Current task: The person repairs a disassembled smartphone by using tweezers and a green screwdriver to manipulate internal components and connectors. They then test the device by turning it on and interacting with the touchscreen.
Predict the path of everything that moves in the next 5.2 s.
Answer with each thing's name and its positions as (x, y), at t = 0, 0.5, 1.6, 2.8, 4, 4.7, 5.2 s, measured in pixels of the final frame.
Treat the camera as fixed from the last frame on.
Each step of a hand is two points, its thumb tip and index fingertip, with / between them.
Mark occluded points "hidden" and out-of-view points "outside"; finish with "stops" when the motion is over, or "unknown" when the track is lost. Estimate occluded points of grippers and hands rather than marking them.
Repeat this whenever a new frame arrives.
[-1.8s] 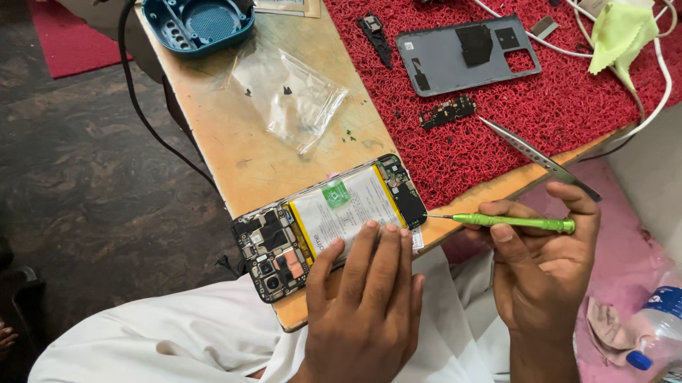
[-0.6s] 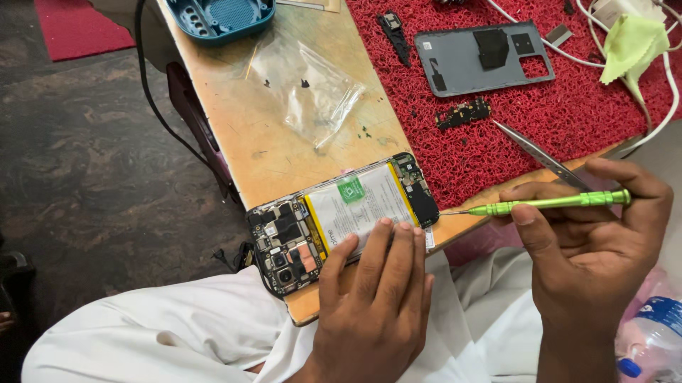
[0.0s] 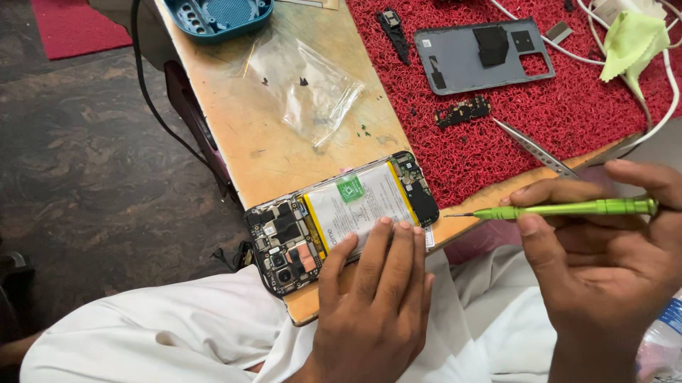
green screwdriver: (552, 210) (538, 207) (522, 202) (518, 207) (515, 197) (506, 197) (519, 205)
left hand: (423, 277)/(412, 232) (425, 277)/(412, 233) (416, 275)/(416, 221) (412, 272)/(416, 215) (412, 279)/(416, 224) (412, 268)/(414, 218) (413, 261)/(413, 211)
right hand: (529, 214)/(608, 172) (509, 213)/(584, 169) (490, 210)/(570, 174) (486, 224)/(555, 189) (481, 207)/(552, 169) (490, 207)/(534, 176) (483, 206)/(551, 190)

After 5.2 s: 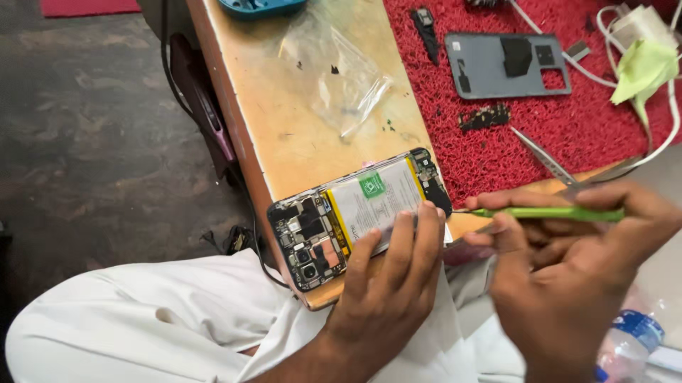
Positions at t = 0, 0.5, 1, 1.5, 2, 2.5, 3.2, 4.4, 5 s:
green screwdriver: (538, 213) (529, 192) (532, 206) (545, 222) (499, 110) (485, 115) (519, 123) (535, 132) (549, 186)
smartphone without back cover: (359, 218) (365, 216) (357, 221) (366, 211) (373, 206) (376, 207) (373, 196) stops
left hand: (425, 261)/(429, 213) (423, 272)/(425, 221) (429, 255)/(427, 213) (426, 281)/(435, 222) (428, 281)/(435, 229) (425, 280)/(432, 226) (448, 258)/(419, 219) (429, 150)/(423, 136) (451, 258)/(440, 199)
right hand: (501, 212)/(572, 200) (518, 207)/(570, 179) (503, 207)/(560, 189) (521, 210)/(600, 196) (482, 109)/(552, 81) (473, 113)/(536, 87) (518, 122)/(576, 103) (531, 129)/(597, 109) (545, 177)/(594, 153)

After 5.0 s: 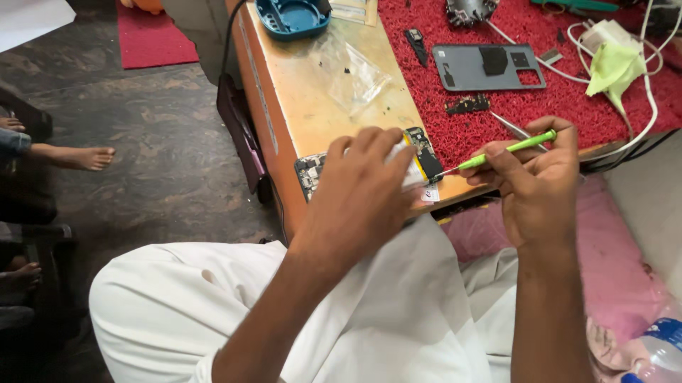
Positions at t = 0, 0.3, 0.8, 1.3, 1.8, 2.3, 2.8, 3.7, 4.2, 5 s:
green screwdriver: (501, 152) (493, 160) (493, 158) (504, 158) (498, 157) (495, 157) (492, 156) (469, 154) stops
left hand: (420, 197)/(409, 152) (417, 196)/(418, 160) (415, 195)/(417, 161) (414, 194)/(411, 166) (412, 196)/(407, 167) (412, 196)/(408, 166) (406, 195)/(414, 161) (406, 195)/(417, 164) (413, 199)/(420, 165) (413, 199)/(422, 167)
right hand: (494, 143)/(531, 125) (487, 151)/(522, 134) (487, 150)/(522, 135) (495, 158)/(542, 136) (489, 157)/(535, 139) (486, 156)/(528, 137) (470, 159)/(522, 135) (445, 168)/(485, 135) stops

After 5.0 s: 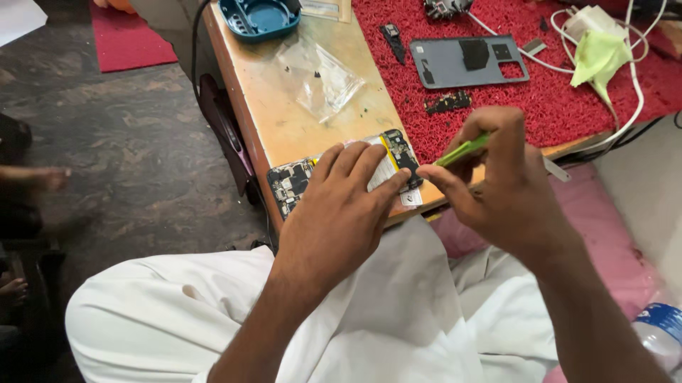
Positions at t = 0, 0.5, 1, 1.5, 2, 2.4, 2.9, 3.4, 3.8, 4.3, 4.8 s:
green screwdriver: (456, 155) (445, 161) (460, 163) (436, 158) (446, 163) (473, 123) (457, 130) (449, 131) (442, 130) (441, 140) (468, 107)
left hand: (395, 205)/(403, 170) (385, 203)/(396, 169) (385, 203)/(392, 165) (380, 202)/(388, 167) (377, 203)/(386, 165) (390, 208)/(388, 168) (385, 206)/(387, 169) (380, 204)/(388, 164) (381, 202)/(383, 161) (379, 201)/(384, 160) (373, 206)/(381, 166)
right hand: (427, 171)/(468, 132) (442, 169)/(466, 141) (431, 166)/(479, 142) (434, 165)/(441, 136) (429, 172)/(459, 144) (446, 128)/(484, 108) (432, 138)/(469, 106) (433, 146)/(461, 109) (431, 141)/(451, 104) (419, 151)/(455, 114) (439, 110)/(489, 62)

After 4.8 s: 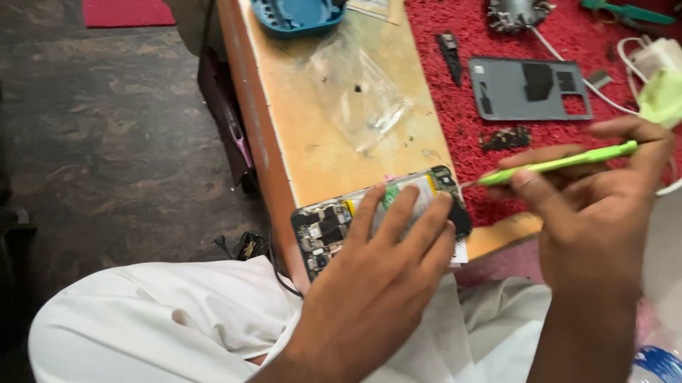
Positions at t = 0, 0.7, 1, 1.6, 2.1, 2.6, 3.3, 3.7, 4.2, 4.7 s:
green screwdriver: (552, 165) (529, 178) (523, 179) (523, 184) (542, 136) (529, 138) stops
smartphone without back cover: (382, 223) (380, 228) (380, 227) (380, 227) (384, 225) (386, 219) (385, 224) (397, 232) (448, 216) (506, 100)
left hand: (423, 270)/(437, 223) (445, 242)/(438, 228) (443, 237)/(437, 225) (444, 236)/(438, 224) (442, 240)/(440, 224) (440, 264)/(445, 218) (443, 271)/(450, 228) (345, 244)/(300, 194) (422, 205)/(384, 137) (474, 127)/(445, 52)
right hand: (519, 165)/(599, 123) (517, 187)/(511, 176) (514, 185)/(513, 172) (510, 192)/(531, 164) (540, 149)/(554, 148) (475, 209)/(466, 183) (476, 216)/(458, 185) (447, 257)/(451, 200) (456, 249)/(480, 188) (522, 119)/(503, 107)

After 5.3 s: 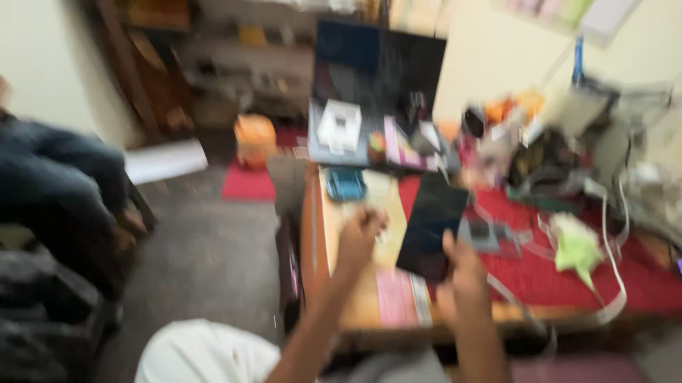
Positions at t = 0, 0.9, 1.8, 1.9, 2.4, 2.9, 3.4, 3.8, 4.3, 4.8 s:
smartphone without back cover: (432, 228) (400, 273) (388, 288) (387, 290) (387, 293) (413, 277) (447, 257) (440, 247) (446, 250) (453, 249)
left hand: (382, 213)/(384, 218) (395, 247)/(413, 259) (383, 282)/(382, 228) (384, 282)/(381, 224) (389, 284)/(388, 235) (428, 259)/(420, 228) (434, 216)/(454, 223) (421, 220)/(436, 210) (423, 268)/(443, 236) (421, 280)/(448, 241)
right hand: (449, 236)/(435, 227) (424, 275)/(418, 272) (414, 308)/(406, 299) (414, 308)/(407, 298) (412, 313)/(408, 305) (429, 329)/(415, 287) (445, 286)/(438, 260) (457, 279)/(438, 253) (460, 298)/(445, 263) (513, 284)/(446, 256)

